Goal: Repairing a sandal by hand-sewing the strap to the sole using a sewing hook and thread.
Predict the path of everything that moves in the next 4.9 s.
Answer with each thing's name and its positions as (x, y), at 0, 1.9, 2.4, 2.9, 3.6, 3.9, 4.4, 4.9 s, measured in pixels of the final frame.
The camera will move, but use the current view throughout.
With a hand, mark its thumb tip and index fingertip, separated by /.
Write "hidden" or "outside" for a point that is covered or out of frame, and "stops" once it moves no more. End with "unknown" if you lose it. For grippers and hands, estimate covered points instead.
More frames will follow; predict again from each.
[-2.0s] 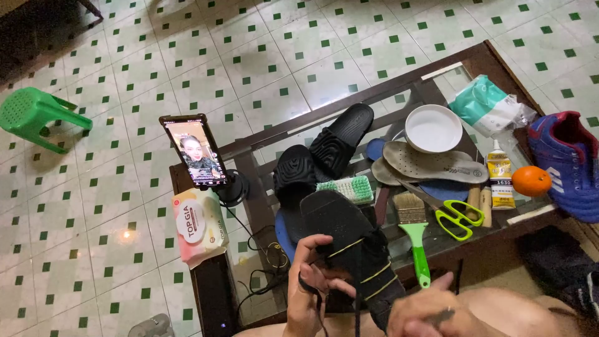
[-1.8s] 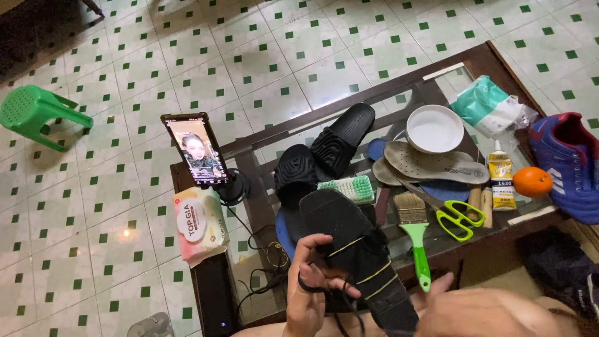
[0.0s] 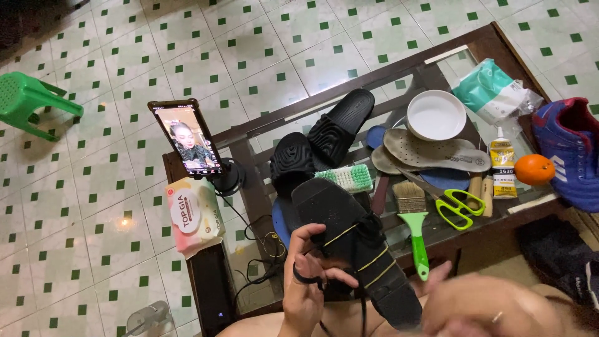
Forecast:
black sandal with rubber bands: (358, 247) (357, 248) (360, 250) (358, 250) (360, 250) (371, 257) (376, 259) (377, 249)
metal tweezers: (494, 318) (438, 315) (422, 246) (409, 275) (431, 305) (411, 285) (459, 293) (384, 281)
left hand: (300, 251)/(326, 230) (301, 249)/(327, 231) (302, 251)/(329, 231) (302, 250)/(329, 231) (304, 249)/(334, 231) (312, 249)/(342, 231) (327, 257)/(354, 232) (343, 268)/(363, 238)
right hand: (476, 309)/(440, 309) (428, 318)/(424, 328) (443, 240)/(416, 241) (426, 265)/(405, 275) (450, 311)/(423, 299) (434, 309)/(408, 287) (451, 292)/(426, 281) (385, 252)/(371, 256)

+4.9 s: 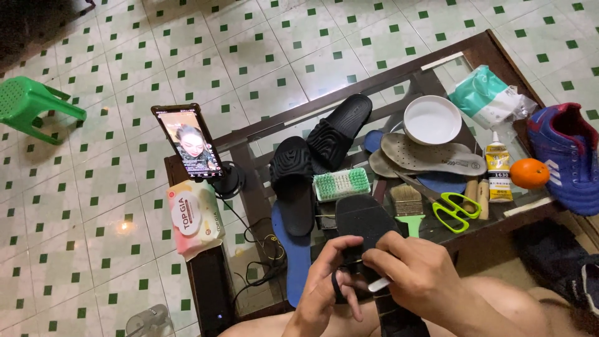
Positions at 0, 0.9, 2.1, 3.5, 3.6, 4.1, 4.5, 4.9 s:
black sandal with rubber bands: (374, 251) (379, 267) (379, 282) (385, 272) (388, 276) (387, 274) (379, 268) (373, 270)
metal tweezers: (382, 283) (389, 278) (397, 284) (396, 277) (400, 279) (427, 292) (419, 283) (406, 289)
left hand: (341, 269)/(361, 240) (358, 274)/(373, 253) (368, 268)/(365, 268) (377, 279)/(361, 263) (375, 278)/(361, 261) (376, 280)/(362, 261) (371, 277)/(354, 257) (362, 279)/(347, 256)
right hand: (383, 254)/(369, 258) (396, 260)/(388, 268) (400, 274)/(389, 273) (386, 260)/(387, 259) (416, 272)/(401, 270) (440, 306)/(418, 298) (400, 294)/(397, 282) (397, 299)/(387, 284)

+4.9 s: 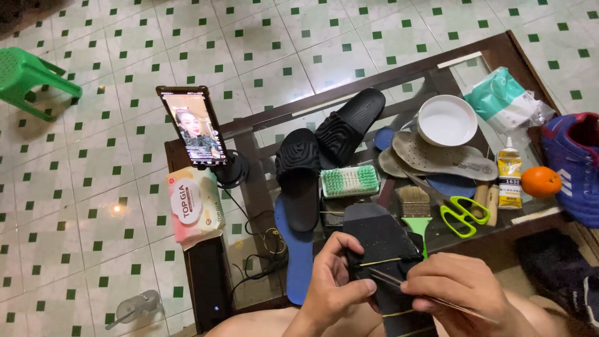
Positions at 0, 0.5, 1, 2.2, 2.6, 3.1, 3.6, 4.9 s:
black sandal with rubber bands: (386, 271) (394, 273) (403, 276) (402, 273) (400, 274) (399, 277) (397, 275) (402, 278)
metal tweezers: (426, 295) (438, 284) (441, 295) (434, 252) (466, 273) (449, 291) (442, 288) (448, 291)
left hand: (375, 280)/(358, 255) (380, 278)/(366, 251) (390, 283)/(379, 253) (393, 280)/(379, 257) (388, 279)/(372, 253) stops
right hand: (416, 304)/(405, 287) (436, 291)/(415, 278) (440, 308)/(417, 289) (431, 246)/(411, 258) (468, 277)/(436, 273) (451, 306)/(419, 290) (441, 302)/(414, 288) (460, 306)/(420, 292)

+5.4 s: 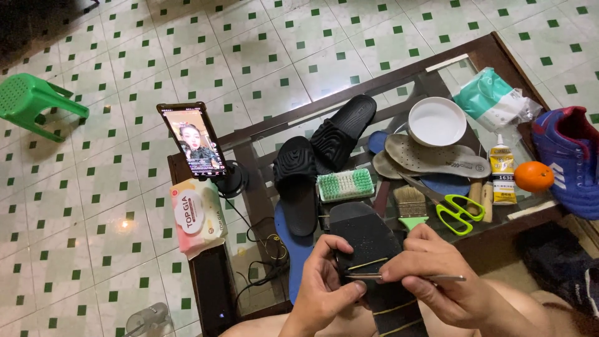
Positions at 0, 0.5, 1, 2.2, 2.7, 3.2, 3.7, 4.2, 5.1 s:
black sandal with rubber bands: (376, 271) (380, 271) (381, 273) (381, 271) (381, 270) (382, 273) (383, 273) (385, 275) (387, 279)
metal tweezers: (406, 277) (410, 259) (419, 285) (410, 257) (425, 272) (413, 283) (410, 269) (424, 268) (417, 286)
left hand: (363, 279)/(349, 254) (371, 277)/(359, 256) (370, 279)/(355, 254) (372, 278)/(361, 257) (368, 275)/(355, 251) (367, 278)/(354, 253) (372, 280)/(357, 254) stops
right hand: (408, 285)/(384, 280) (416, 251)/(390, 272) (426, 295)/(399, 288) (421, 246)/(402, 258) (438, 275)/(408, 274) (424, 296)/(393, 286) (421, 266)/(401, 274) (443, 270)/(413, 272) (434, 298)/(401, 293)

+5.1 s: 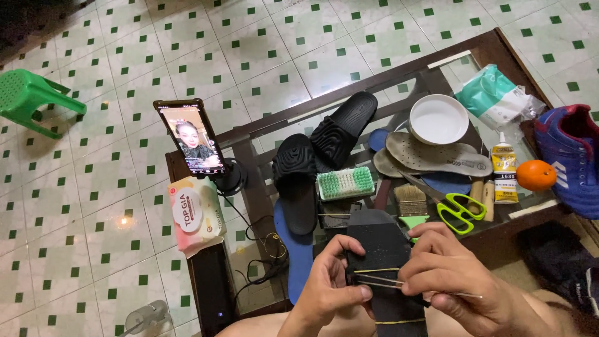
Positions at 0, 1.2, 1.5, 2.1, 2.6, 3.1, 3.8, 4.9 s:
black sandal with rubber bands: (387, 279) (387, 277) (387, 279) (389, 275) (387, 278) (387, 279) (391, 280) (376, 262)
metal tweezers: (419, 287) (429, 278) (423, 283) (444, 265) (422, 285) (420, 287) (435, 259) (450, 306)
left hand: (371, 286)/(360, 255) (367, 283)/(357, 253) (368, 286)/(357, 254) (373, 282)/(360, 253) (368, 285)/(357, 254) (368, 286)/(357, 255) (373, 288)/(361, 256) (365, 270)/(352, 247)
right hand: (436, 300)/(403, 294) (454, 289)/(421, 287) (444, 293)/(410, 295) (467, 257)/(440, 267) (449, 299)/(415, 296) (447, 302)/(409, 297) (465, 251)/(439, 261) (478, 332)/(449, 317)

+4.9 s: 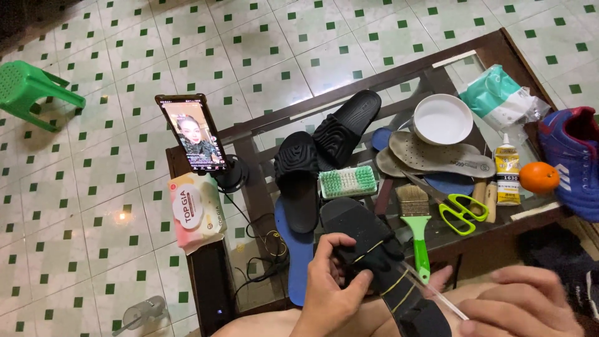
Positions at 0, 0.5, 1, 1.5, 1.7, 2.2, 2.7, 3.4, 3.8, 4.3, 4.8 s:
metal tweezers: (454, 308) (399, 299) (397, 297) (390, 298) (390, 298) (404, 295) (428, 279) (392, 297) (396, 292) (415, 291) (399, 299)
right hand: (483, 334)/(453, 318) (412, 335)/(404, 307) (411, 331)/(402, 304) (403, 319)/(395, 311) (400, 318)/(396, 311) (420, 308)/(409, 308) (450, 303)/(434, 286) (401, 319)/(397, 309) (405, 316)/(400, 303) (437, 324)/(424, 299) (414, 330)/(407, 309)

